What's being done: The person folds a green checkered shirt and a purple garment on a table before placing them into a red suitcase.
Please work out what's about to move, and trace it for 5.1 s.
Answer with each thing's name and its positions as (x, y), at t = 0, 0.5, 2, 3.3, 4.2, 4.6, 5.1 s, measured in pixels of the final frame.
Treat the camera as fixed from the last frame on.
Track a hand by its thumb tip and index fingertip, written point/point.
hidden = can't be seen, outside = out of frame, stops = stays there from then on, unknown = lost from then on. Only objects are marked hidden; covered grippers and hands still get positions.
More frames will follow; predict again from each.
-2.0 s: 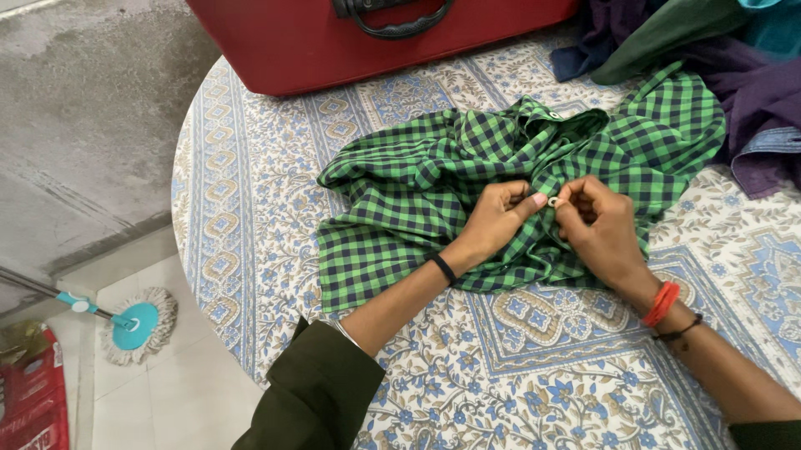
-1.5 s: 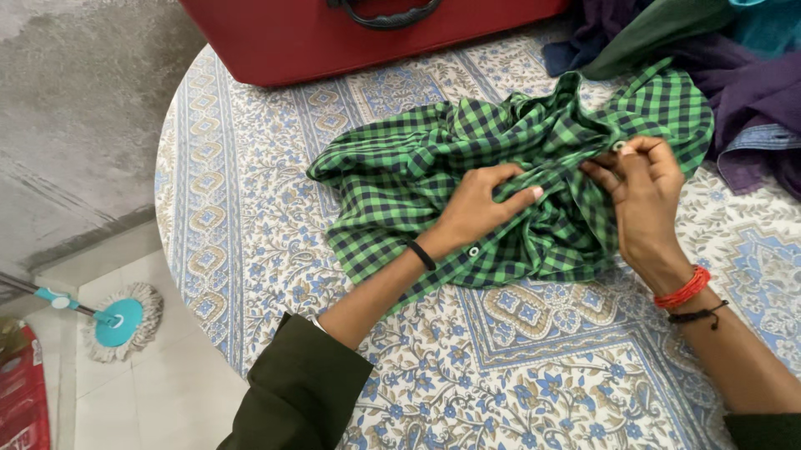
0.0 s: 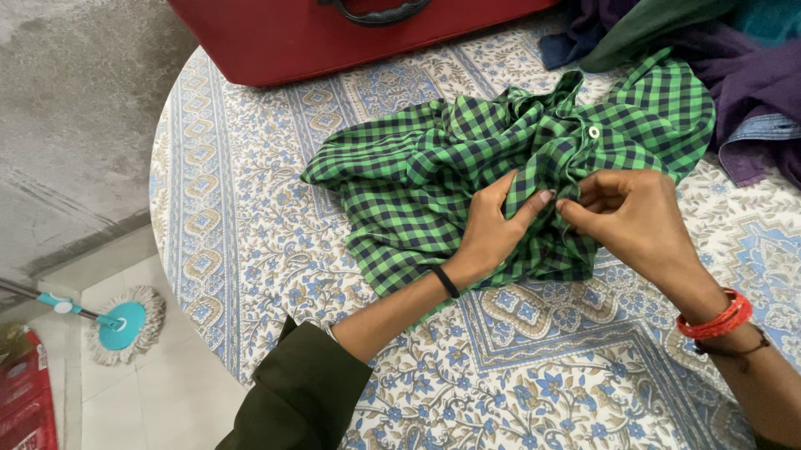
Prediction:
left hand: (549, 196)/(541, 187) (548, 195)/(534, 187) (540, 192)/(525, 212) (528, 216)/(510, 213) (539, 209)/(530, 204) (567, 214)/(563, 214) (542, 200)/(537, 205)
right hand: (566, 206)/(577, 203) (575, 204)/(566, 193) (553, 202)/(555, 204) (571, 253)/(609, 257) (655, 191)/(668, 165) (576, 191)/(570, 200) (569, 201)/(561, 211)

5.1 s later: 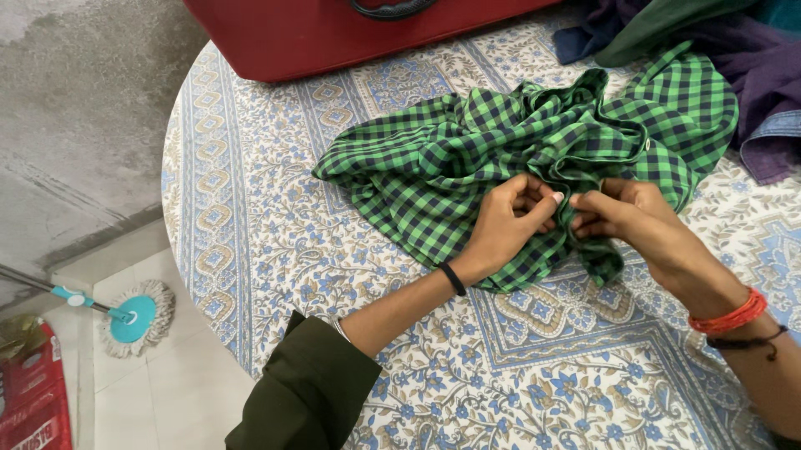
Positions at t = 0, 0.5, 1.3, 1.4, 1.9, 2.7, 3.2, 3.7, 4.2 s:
green checkered shirt: (528, 162) (527, 165) (527, 163) (528, 164) (527, 163) (528, 168) (537, 186) (538, 203) (548, 211)
left hand: (557, 198)/(551, 202) (553, 202)/(548, 202) (559, 205)/(550, 205) (557, 204)/(549, 203) (558, 208)/(559, 204) (566, 239)/(558, 243) (534, 200)/(536, 171) (524, 156)/(520, 150) (493, 171)/(501, 133)
right hand: (584, 199)/(575, 209) (568, 222)/(565, 209) (582, 208)/(583, 186) (587, 206)/(585, 186) (567, 210)/(578, 189) (609, 176)/(618, 158) (584, 250)/(568, 254) (613, 225)/(589, 217) (616, 154)/(611, 119)

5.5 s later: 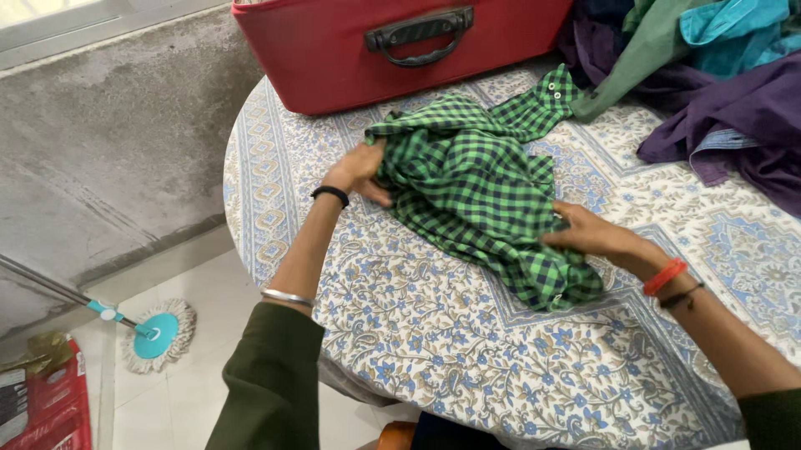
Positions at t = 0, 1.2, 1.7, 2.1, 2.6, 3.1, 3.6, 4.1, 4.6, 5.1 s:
green checkered shirt: (482, 194) (521, 146) (547, 148) (543, 183) (550, 236) (521, 257) (517, 259) (500, 241) (498, 254) (484, 228)
left hand: (381, 140)/(380, 152) (370, 176)/(355, 135) (410, 189)/(405, 175) (409, 227)/(411, 214) (446, 297)/(440, 271) (358, 160)/(363, 151) (429, 135)/(402, 148) (443, 118)/(428, 139) (467, 162)/(470, 160) (335, 123)/(333, 138)
right hand: (542, 233)/(546, 205) (655, 185)/(675, 186) (710, 178)/(722, 176) (716, 224)/(731, 219) (709, 230)/(730, 218) (607, 245)/(608, 241) (554, 159)/(560, 144) outside (498, 114)/(501, 120) (518, 138)/(523, 127)

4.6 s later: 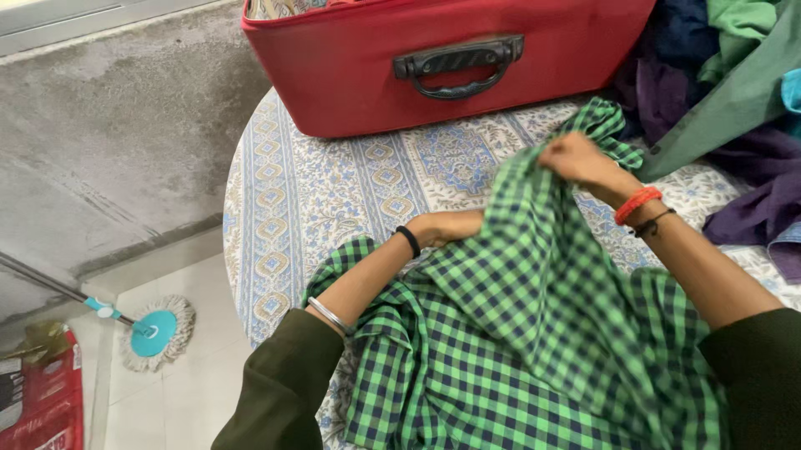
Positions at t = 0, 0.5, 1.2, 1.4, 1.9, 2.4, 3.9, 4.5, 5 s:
green checkered shirt: (526, 325) (512, 293) (581, 285) (576, 287) (576, 280) (563, 298) (561, 293) (567, 273) (592, 295)
left hand: (500, 218)/(502, 210) (351, 153)/(348, 168) (494, 179)/(513, 163) (487, 166)/(502, 156) (481, 95)/(486, 94) (487, 144)/(500, 132) (570, 201)/(593, 174) (671, 438)/(669, 405) outside
right hand: (540, 158)/(543, 164) (564, 197)/(570, 179) outside outside outside (795, 229)/(759, 217) outside outside outside

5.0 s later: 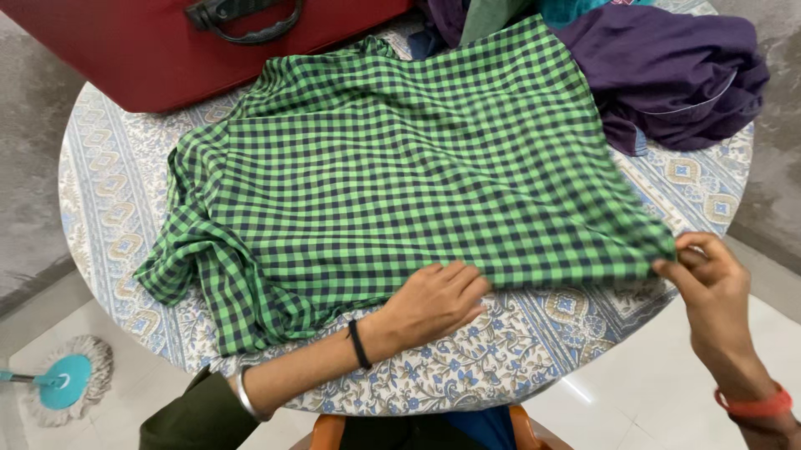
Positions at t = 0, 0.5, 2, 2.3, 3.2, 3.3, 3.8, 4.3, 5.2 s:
green checkered shirt: (400, 188) (406, 197) (415, 208) (368, 197) (306, 206) (298, 204) (298, 220) (299, 215) (313, 220)
left hand: (478, 306)/(472, 284) (386, 314)/(403, 301) (337, 158)/(328, 129) (267, 191)/(243, 156) (142, 349)/(128, 331) (204, 350)/(194, 326) (214, 310)/(214, 287) (209, 372)/(206, 355) (202, 433)/(235, 412)
right hand: (657, 261)/(666, 244) (653, 278)/(638, 263) (459, 127)/(464, 98) (430, 183)/(428, 148) (199, 223)/(208, 199) (199, 212)/(216, 203) (179, 159)/(179, 174) (215, 243)/(206, 202) (248, 227)/(239, 193)

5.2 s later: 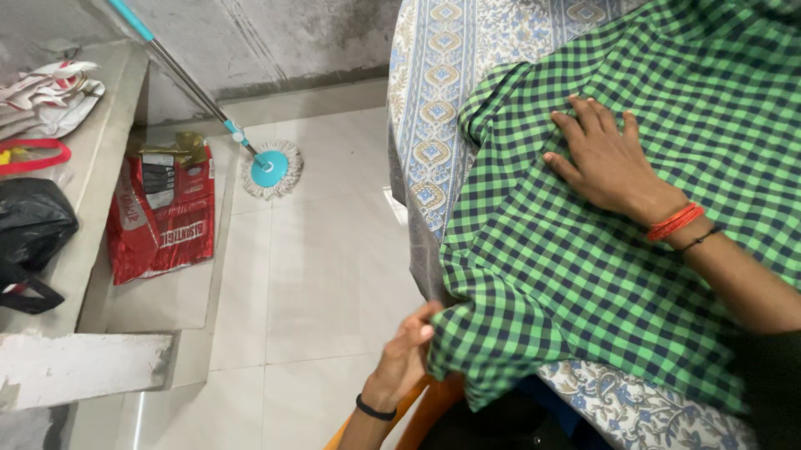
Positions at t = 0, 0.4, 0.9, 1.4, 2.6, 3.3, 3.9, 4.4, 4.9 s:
green checkered shirt: (663, 200) (637, 196) (654, 189) (659, 183) (718, 210) (700, 238) (717, 248) (723, 259) (739, 277)
left hand: (425, 329)/(447, 325) (453, 307)/(456, 313) (457, 208)/(453, 181) (591, 124)/(592, 87) (670, 91)/(662, 83) (572, 68)/(557, 68) (682, 89)/(712, 52) (632, 77)/(685, 46) (623, 167)/(665, 137)
right hand: (548, 157)/(558, 113) (523, 151)/(527, 106) (621, 47)/(613, 21) (630, 19)/(628, 8) outside (655, 119)/(647, 130) outside outside outside

